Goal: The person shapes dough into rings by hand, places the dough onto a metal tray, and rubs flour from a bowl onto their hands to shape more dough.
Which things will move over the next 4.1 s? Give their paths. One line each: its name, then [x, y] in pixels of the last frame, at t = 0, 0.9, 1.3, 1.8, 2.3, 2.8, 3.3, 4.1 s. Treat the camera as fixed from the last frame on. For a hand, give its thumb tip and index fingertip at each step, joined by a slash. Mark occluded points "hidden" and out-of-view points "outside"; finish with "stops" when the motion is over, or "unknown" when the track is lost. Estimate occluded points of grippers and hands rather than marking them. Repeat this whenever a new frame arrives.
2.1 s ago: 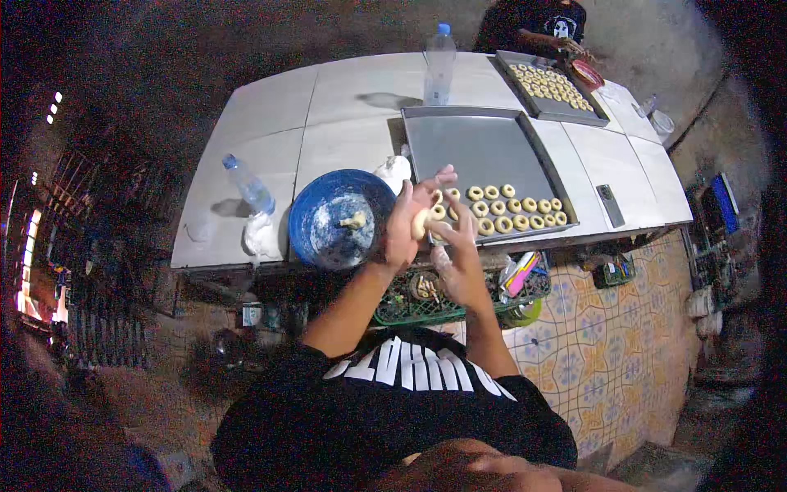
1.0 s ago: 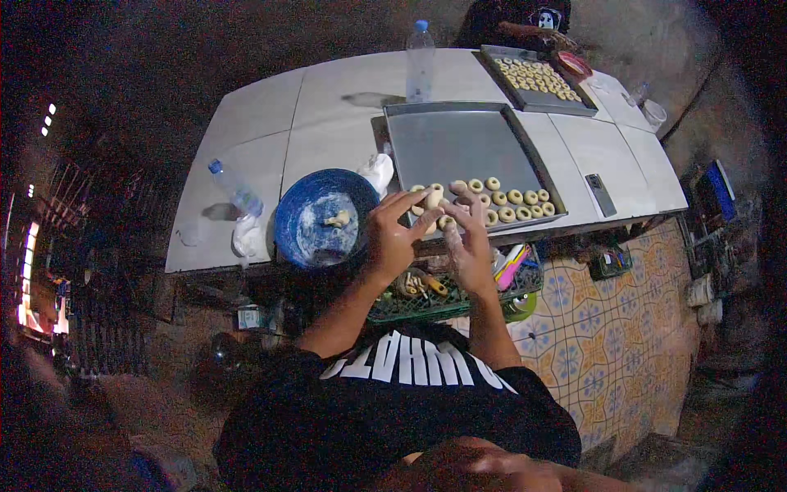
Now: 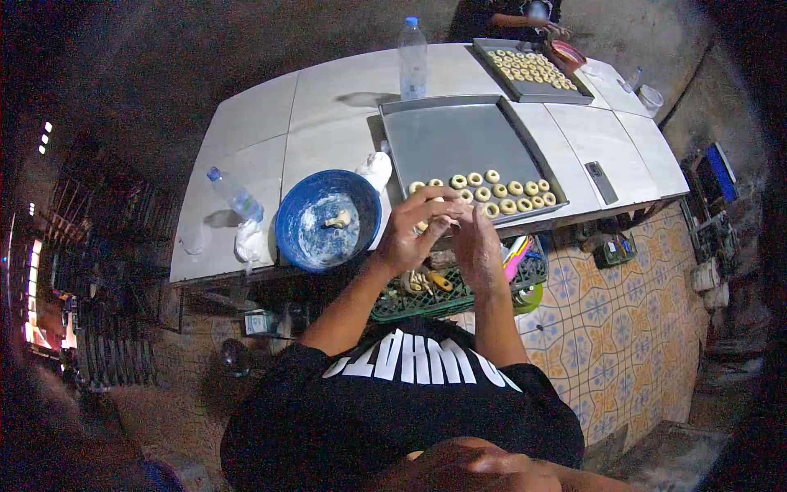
left hand: [452, 222]/[457, 206] [434, 200]/[442, 198] [443, 214]/[441, 206] [450, 218]/[449, 208] [450, 215]/[449, 198] [444, 210]/[449, 192] [441, 203]/[445, 194] [446, 205]/[454, 199]
right hand: [480, 204]/[440, 204] [446, 228]/[425, 215] [485, 215]/[433, 211] [488, 212]/[443, 215] [481, 213]/[434, 209] [489, 208]/[442, 205] [469, 199]/[436, 197] [450, 225]/[438, 207]

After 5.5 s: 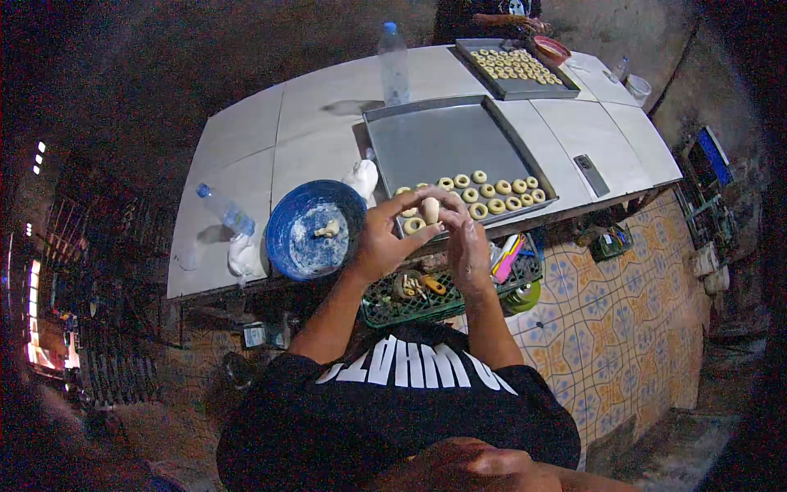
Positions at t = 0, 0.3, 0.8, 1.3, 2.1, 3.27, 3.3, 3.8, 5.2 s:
left hand: [432, 232]/[431, 192] [426, 219]/[426, 196] [423, 218]/[427, 211] [428, 229]/[428, 203] [438, 222]/[429, 184] [434, 220]/[440, 206] [433, 219]/[439, 207] [422, 208]/[434, 200] [416, 201]/[429, 208]
right hand: [463, 223]/[426, 207] [455, 232]/[435, 212] [456, 235]/[428, 222] [470, 227]/[421, 217] [475, 206]/[427, 211] [444, 218]/[426, 213] [444, 216]/[425, 212] [445, 216]/[429, 212] [445, 224]/[424, 215]

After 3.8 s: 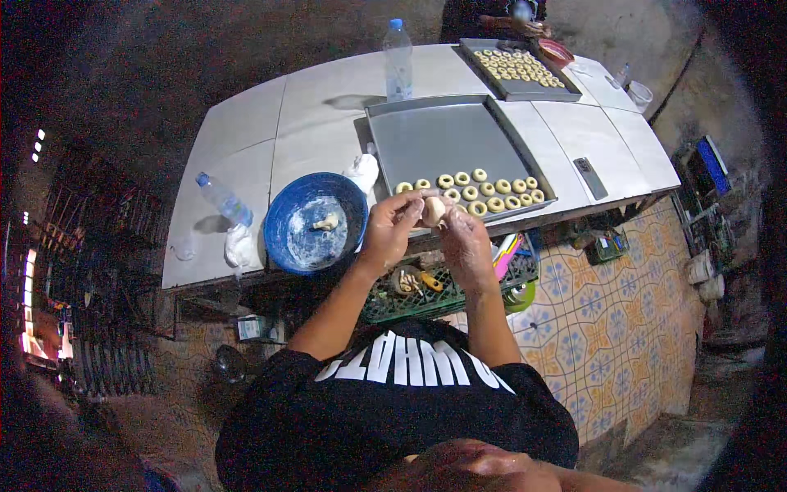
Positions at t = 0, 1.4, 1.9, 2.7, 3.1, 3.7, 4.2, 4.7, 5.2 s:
pale dough ring: [433, 210] [426, 219] [427, 192] [446, 214] [447, 206] [440, 214] [436, 214] [436, 217] [438, 211]
left hand: [423, 203]/[436, 195] [418, 195]/[431, 203] [429, 209]/[420, 184] [449, 224]/[453, 197] [453, 219]/[450, 186] [438, 213]/[447, 197] [428, 198]/[441, 197] [435, 210]/[443, 206] [446, 223]/[449, 194]
right hand: [446, 211]/[430, 207] [447, 218]/[425, 209] [457, 218]/[431, 196] [462, 223]/[447, 209] [471, 218]/[451, 210] [456, 223]/[440, 211] [442, 233]/[437, 215] [438, 239]/[434, 215] [453, 235]/[443, 208]

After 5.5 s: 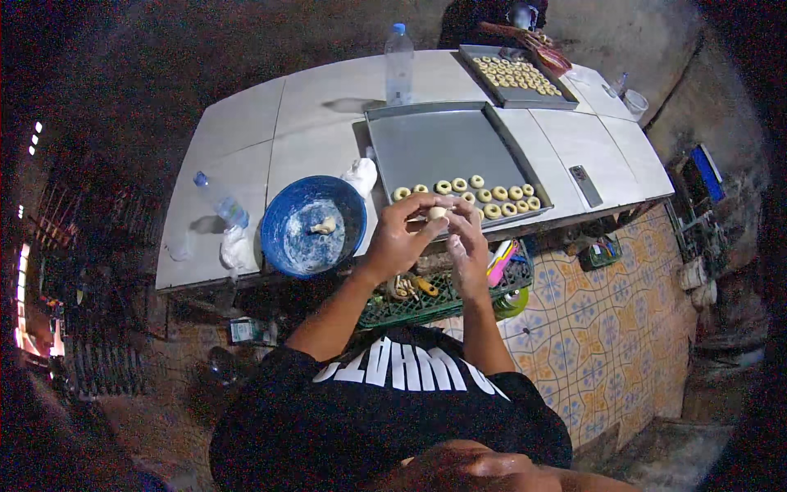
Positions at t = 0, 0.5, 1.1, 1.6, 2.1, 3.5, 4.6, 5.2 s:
pale dough ring: [437, 215] [440, 228] [443, 214] [450, 214] [453, 216] [458, 221] [405, 217] [405, 219]
left hand: [444, 223]/[451, 203] [447, 203]/[458, 213] [444, 219]/[449, 199] [440, 215]/[442, 206] [446, 223]/[447, 199] [448, 236]/[456, 206] [398, 185]/[416, 202] [398, 186]/[410, 207]
right hand: [444, 241]/[440, 214] [461, 243]/[442, 227] [465, 232]/[443, 216] [449, 224]/[436, 219] [472, 206]/[453, 207] [476, 216]/[455, 209] [396, 261]/[412, 233] [391, 258]/[409, 223]

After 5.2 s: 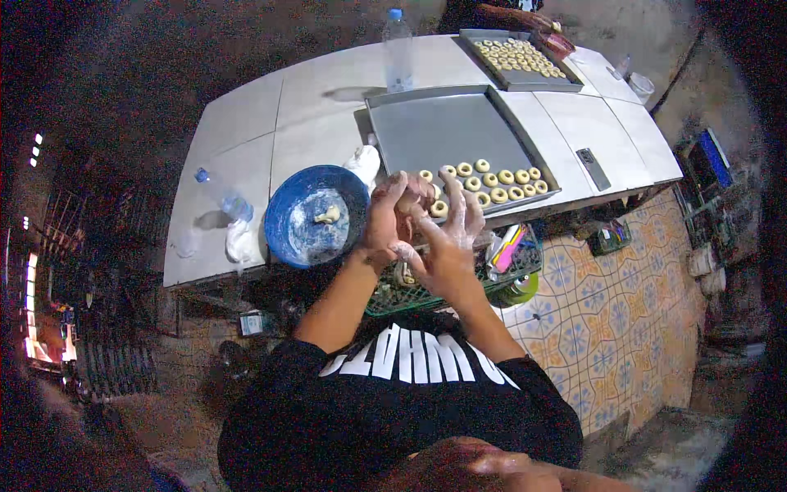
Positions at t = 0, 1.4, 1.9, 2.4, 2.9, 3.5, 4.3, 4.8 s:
left hand: [399, 172]/[412, 193] [410, 169]/[414, 190] [413, 166]/[417, 185] [419, 178]/[420, 194] [420, 192]/[422, 192] [428, 220]/[432, 200] [390, 179]/[416, 176] [395, 184]/[419, 177]
right hand: [394, 245]/[412, 210] [390, 242]/[408, 206] [388, 239]/[406, 204] [389, 235]/[408, 203] [403, 228]/[411, 212] [454, 198]/[424, 197] [419, 228]/[421, 203] [414, 229]/[409, 210]

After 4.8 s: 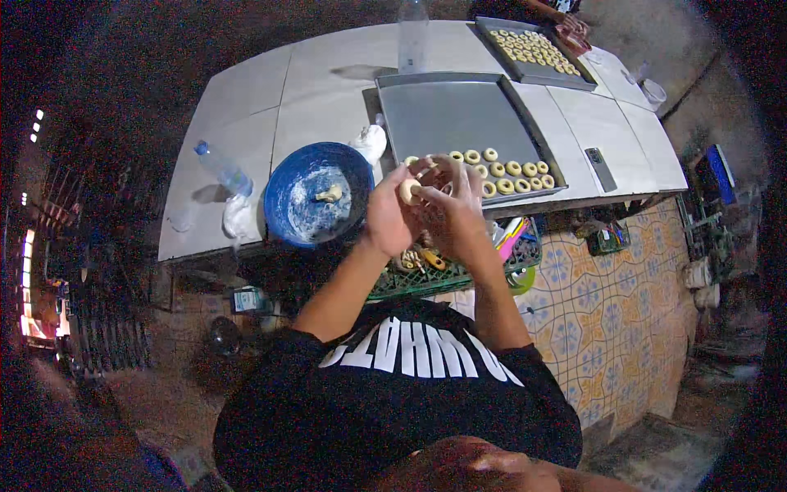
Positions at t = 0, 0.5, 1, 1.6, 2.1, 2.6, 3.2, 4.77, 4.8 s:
pale dough ring: [409, 192] [399, 201] [385, 204] [393, 212] [387, 203] [342, 187] hidden [506, 174] [506, 174]
left hand: [403, 168]/[428, 162] [389, 166]/[416, 160] [376, 171]/[403, 169] [374, 167]/[409, 162] [368, 168]/[392, 151] [323, 153]/[358, 132] [299, 163]/[329, 140] [511, 179]/[510, 175] [512, 177]/[511, 174]
right hand: [419, 215]/[416, 196] [403, 227]/[403, 198] [388, 239]/[393, 209] [398, 236]/[394, 201] [403, 226]/[385, 190] [357, 198]/[339, 176] [335, 203]/[321, 185] [515, 181]/[511, 168] [515, 181]/[511, 169]

